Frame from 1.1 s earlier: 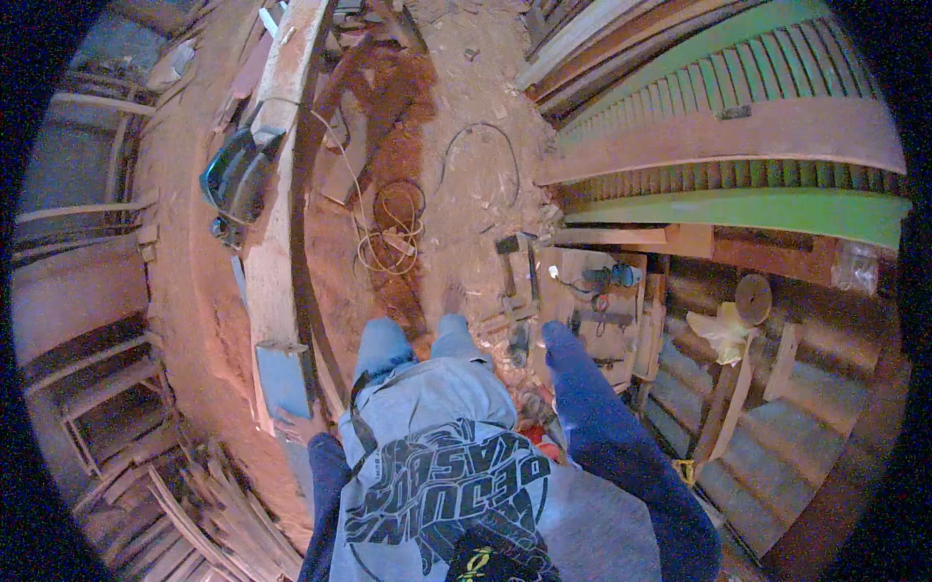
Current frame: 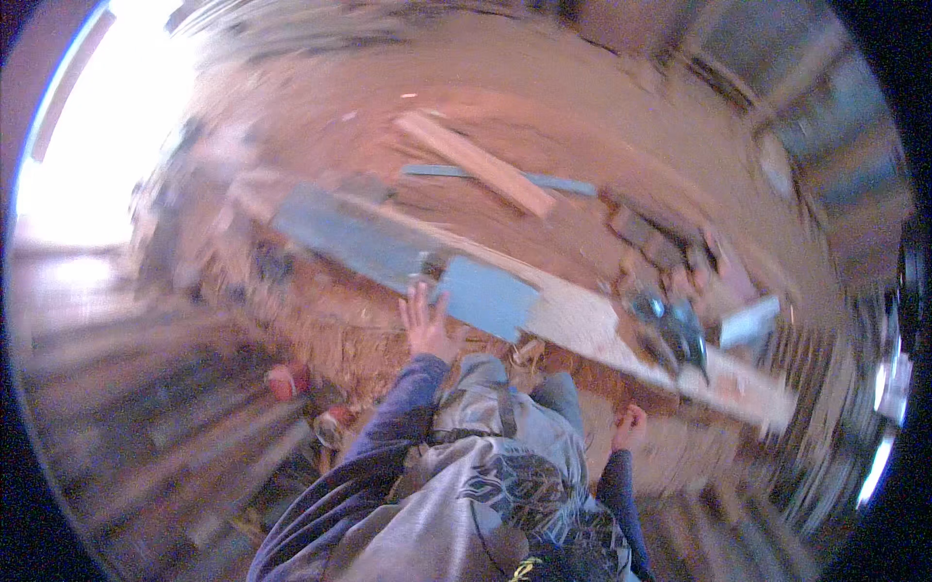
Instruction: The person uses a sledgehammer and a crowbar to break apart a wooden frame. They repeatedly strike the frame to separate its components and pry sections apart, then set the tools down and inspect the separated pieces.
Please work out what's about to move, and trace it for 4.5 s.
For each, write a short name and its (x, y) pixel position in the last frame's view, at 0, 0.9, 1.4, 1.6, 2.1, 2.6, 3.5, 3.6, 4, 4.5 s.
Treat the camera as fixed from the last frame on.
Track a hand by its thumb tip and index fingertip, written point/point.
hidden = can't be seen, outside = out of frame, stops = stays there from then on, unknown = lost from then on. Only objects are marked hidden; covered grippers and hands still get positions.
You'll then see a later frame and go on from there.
blue painted wooden beam: (405, 262) (401, 254) (399, 265) (401, 262) (410, 259) (413, 263) (391, 263) (385, 274) (351, 277) (342, 260)
left hand: (462, 329)/(444, 290) (493, 318)/(453, 335) (486, 324)/(450, 343) (468, 327)/(456, 333) (476, 329)/(459, 322) (459, 340)/(470, 316) (460, 344)/(482, 322) (443, 361)/(469, 321) (379, 396)/(376, 296) (332, 349)/(330, 268)
right hand: (633, 412)/(630, 409) (650, 315)/(644, 310) (649, 297)/(643, 294) (636, 284)/(630, 280) (584, 316)/(578, 311) (582, 296)/(573, 290) (595, 282)/(591, 263) (602, 283)/(600, 264) (628, 256)/(635, 253) (627, 274)/(637, 266)

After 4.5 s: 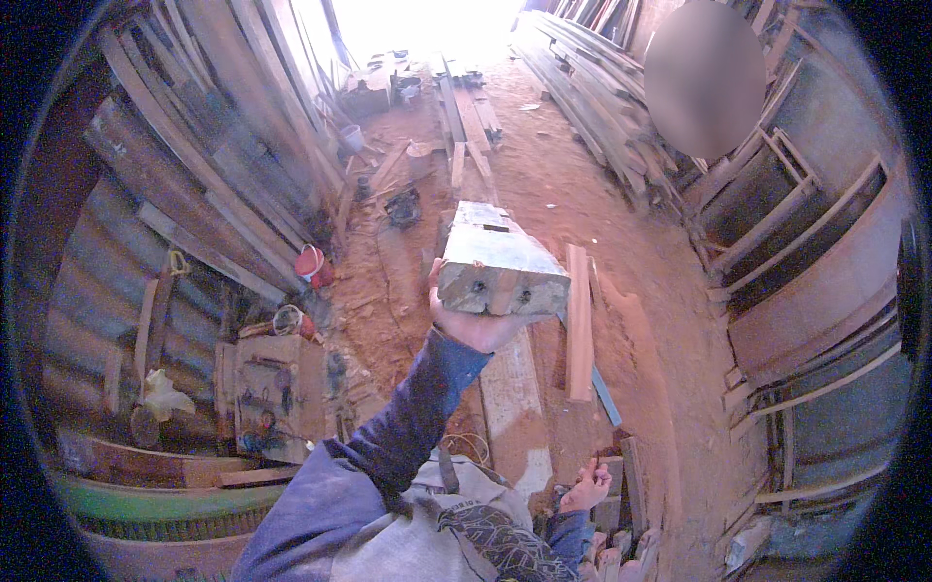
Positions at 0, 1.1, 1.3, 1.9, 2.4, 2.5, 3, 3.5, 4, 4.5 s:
blue painted wooden beam: (495, 243) (494, 244) (496, 243) (495, 249) (501, 246) (500, 246) (498, 248) (480, 279) (497, 283) (495, 303)
left hand: (453, 256)/(504, 231) (437, 275)/(488, 259) (445, 263)/(491, 250) (434, 270)/(488, 255) (458, 267)/(521, 241) (461, 268)/(521, 238) (464, 266)/(522, 236) (439, 328)/(497, 324) (464, 358)/(507, 359) (471, 411)/(471, 350)
right hand: (583, 472)/(595, 474) (589, 505)/(597, 501) (573, 539)/(579, 533) (575, 536)/(580, 533) (578, 529)/(587, 526) (579, 527)/(589, 525) (579, 523)/(591, 523) (597, 462)/(615, 448) (481, 433)/(534, 371) (471, 404)/(525, 351)

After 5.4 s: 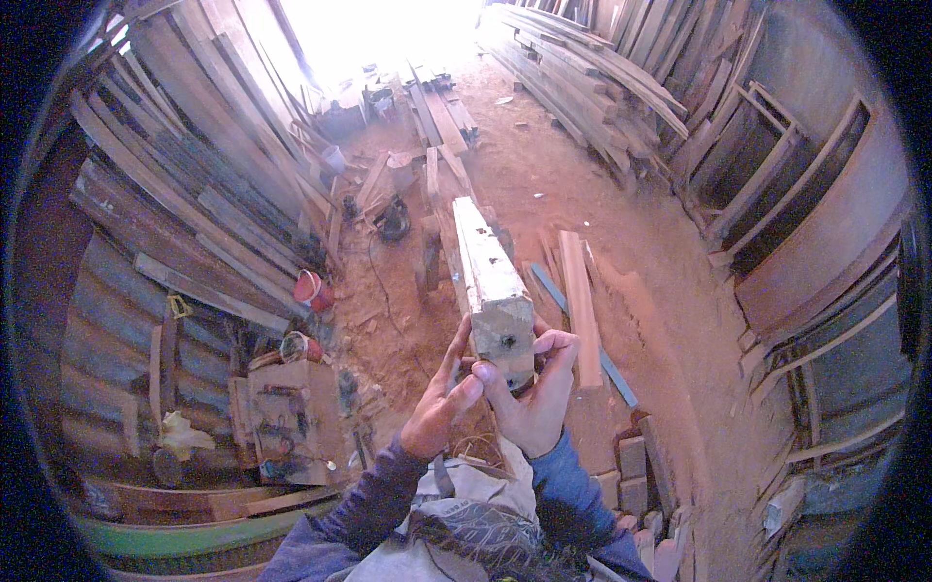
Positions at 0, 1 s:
blue painted wooden beam: (486, 268) (506, 274)
left hand: (476, 379)/(465, 326) (513, 342)/(507, 337)
right hand: (476, 367)/(536, 345) (538, 426)/(568, 365)

